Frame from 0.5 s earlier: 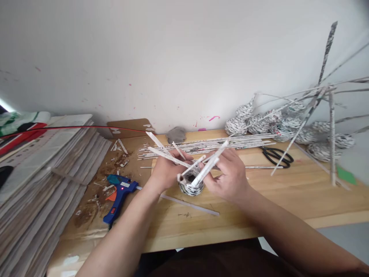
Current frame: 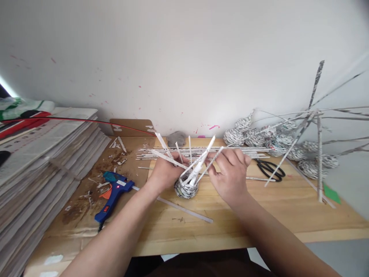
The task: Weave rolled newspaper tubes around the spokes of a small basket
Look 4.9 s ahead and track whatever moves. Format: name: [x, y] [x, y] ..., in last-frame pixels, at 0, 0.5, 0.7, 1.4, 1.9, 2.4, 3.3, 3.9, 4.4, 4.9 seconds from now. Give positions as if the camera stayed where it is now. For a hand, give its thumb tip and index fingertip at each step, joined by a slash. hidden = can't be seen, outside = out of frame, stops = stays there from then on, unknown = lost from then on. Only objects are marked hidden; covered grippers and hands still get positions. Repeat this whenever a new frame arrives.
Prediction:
small woven newspaper basket with spokes: [187, 185] [188, 186] [188, 186] [191, 186] [191, 187] [191, 186] [193, 187] [190, 184] [181, 207] [172, 237]
left hand: [189, 168]/[188, 165] [196, 170]/[190, 165] [196, 168]/[191, 166] [196, 172]/[190, 169] [191, 171]/[190, 168] [195, 174]/[191, 166] [195, 169]/[192, 161] [191, 166]/[191, 160] [179, 186]/[180, 174] [169, 220]/[171, 211]
right hand: [212, 159]/[210, 163] [192, 170]/[192, 163] [192, 166]/[193, 163] [196, 160]/[201, 161] [195, 179]/[195, 179] [201, 174]/[196, 171] [202, 179]/[196, 180] [200, 173]/[195, 170] [185, 190]/[181, 190] [180, 215]/[175, 218]

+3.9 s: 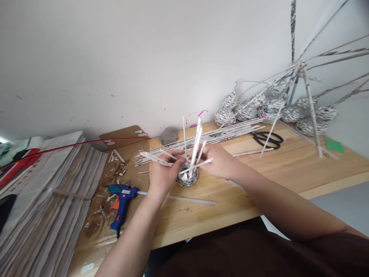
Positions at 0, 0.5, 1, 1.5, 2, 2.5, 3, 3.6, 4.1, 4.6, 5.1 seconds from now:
small woven newspaper basket with spokes: [187, 175] [182, 200] [177, 228] [180, 229] [183, 227] [185, 228] [187, 230] [187, 227] [184, 239] [181, 248] [183, 261]
left hand: [184, 159]/[184, 153] [175, 182]/[175, 170] [171, 214]/[171, 206] [173, 215]/[173, 213] [174, 209]/[172, 196] [174, 207]/[175, 205] [178, 211]/[182, 209] [176, 212]/[181, 208] [172, 251]/[173, 211] [165, 253]/[172, 225] [180, 257]/[177, 228]
right hand: [194, 163]/[188, 161] [181, 184]/[178, 184] [180, 207]/[177, 211] [183, 210]/[178, 210] [185, 206]/[182, 203] [184, 194]/[183, 188] [181, 211]/[192, 199] [192, 211]/[193, 211] [189, 212]/[189, 210] [186, 223]/[182, 219] [182, 234]/[181, 229]

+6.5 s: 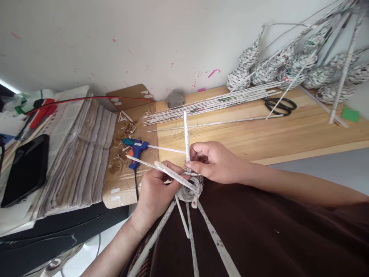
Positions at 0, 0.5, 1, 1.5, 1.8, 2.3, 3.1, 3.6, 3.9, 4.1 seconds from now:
left hand: [189, 177]/[182, 175] [190, 178]/[183, 178] [187, 176]/[182, 175] [188, 177]/[181, 174] [191, 178]/[184, 168] [190, 179]/[186, 179] [183, 171]/[178, 158] [180, 175]/[182, 162] [178, 173]/[176, 162] [177, 172]/[174, 161]
right hand: [187, 167]/[192, 167] [187, 169]/[191, 168] [190, 180]/[189, 172] [200, 178]/[192, 173] [200, 177]/[193, 173] [202, 179]/[196, 182] [189, 190]/[191, 178] [192, 175]/[190, 175] [186, 173]/[183, 164] [185, 174]/[185, 168]

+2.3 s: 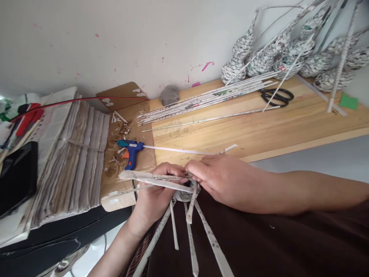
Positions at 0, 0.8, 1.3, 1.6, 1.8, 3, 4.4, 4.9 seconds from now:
small woven newspaper basket with spokes: [186, 189] [184, 186] [184, 188] [180, 185] [180, 184] [177, 191] [167, 201] [154, 206]
left hand: [186, 179]/[182, 179] [178, 171]/[173, 157] [176, 175]/[177, 162] [173, 174]/[170, 162] [172, 172]/[169, 162] [168, 169]/[164, 173] [153, 180]/[162, 185] [149, 186]/[150, 185]
right hand: [198, 178]/[193, 181] [185, 190]/[188, 177] [188, 174]/[187, 174] [182, 173]/[178, 163] [181, 174]/[180, 168] [168, 177]/[163, 177] [156, 194]/[156, 186] [145, 196]/[142, 195]

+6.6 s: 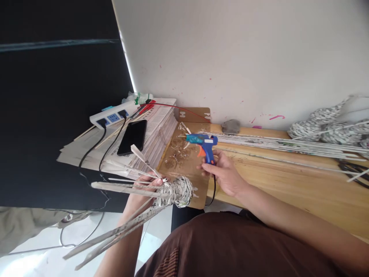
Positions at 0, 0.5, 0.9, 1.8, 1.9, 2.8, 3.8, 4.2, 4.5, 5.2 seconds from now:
small woven newspaper basket with spokes: [175, 192] [177, 190] [179, 189] [182, 189] [182, 189] [175, 189] [174, 196] [173, 199] [186, 198] [202, 196]
blue hot glue gun: [206, 143] [213, 175] [215, 184] [213, 183] [214, 182] [212, 183] [193, 152] [195, 154] stops
single long rolled newspaper tube: [283, 162] [283, 162] [283, 162] [283, 162] [283, 162] [283, 162] [283, 162] [283, 162] [277, 158] [297, 167]
left hand: [165, 178]/[165, 180] [169, 175]/[164, 175] [172, 176]/[166, 175] [175, 176]/[172, 175] [175, 175]/[172, 174] [166, 177]/[162, 176] unknown
right hand: [202, 164]/[209, 155] [212, 190]/[205, 188] [214, 198]/[206, 195] [214, 195]/[209, 193] [216, 196]/[209, 194] [212, 192]/[218, 195] [190, 164]/[190, 158] [191, 157]/[197, 165] [216, 146]/[216, 147] [246, 178]/[231, 181]

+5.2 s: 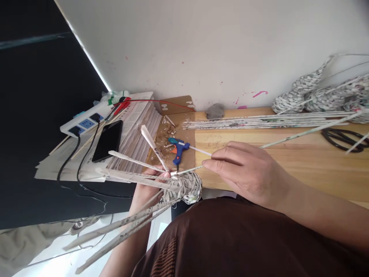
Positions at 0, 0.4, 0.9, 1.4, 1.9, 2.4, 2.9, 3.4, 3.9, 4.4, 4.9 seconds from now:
small woven newspaper basket with spokes: [183, 189] [187, 189] [196, 196] [198, 194] [201, 193] [204, 196] [205, 196] [206, 196] [205, 185] [216, 170] [215, 168]
single long rolled newspaper tube: [268, 145] [271, 150] [278, 161] [279, 164] [286, 174] [291, 175] [289, 174] [295, 176] [291, 157] [301, 134] [295, 133]
left hand: [171, 173]/[169, 172] [176, 174]/[174, 172] [192, 183]/[189, 181] [195, 181]/[194, 180] [194, 178]/[196, 179] [200, 181]/[203, 178] [200, 180]/[203, 178] [202, 180]/[204, 178] [200, 172]/[200, 171] [213, 158]/[213, 156] [213, 155]/[213, 154]
right hand: [218, 165]/[206, 170] [219, 170]/[209, 174] [225, 180]/[220, 185] [223, 181]/[215, 180] [216, 179]/[211, 180] [207, 182]/[210, 184] [216, 183]/[216, 186] [220, 181]/[218, 184] [225, 170]/[218, 169] [224, 165]/[217, 164] [220, 164]/[214, 161]

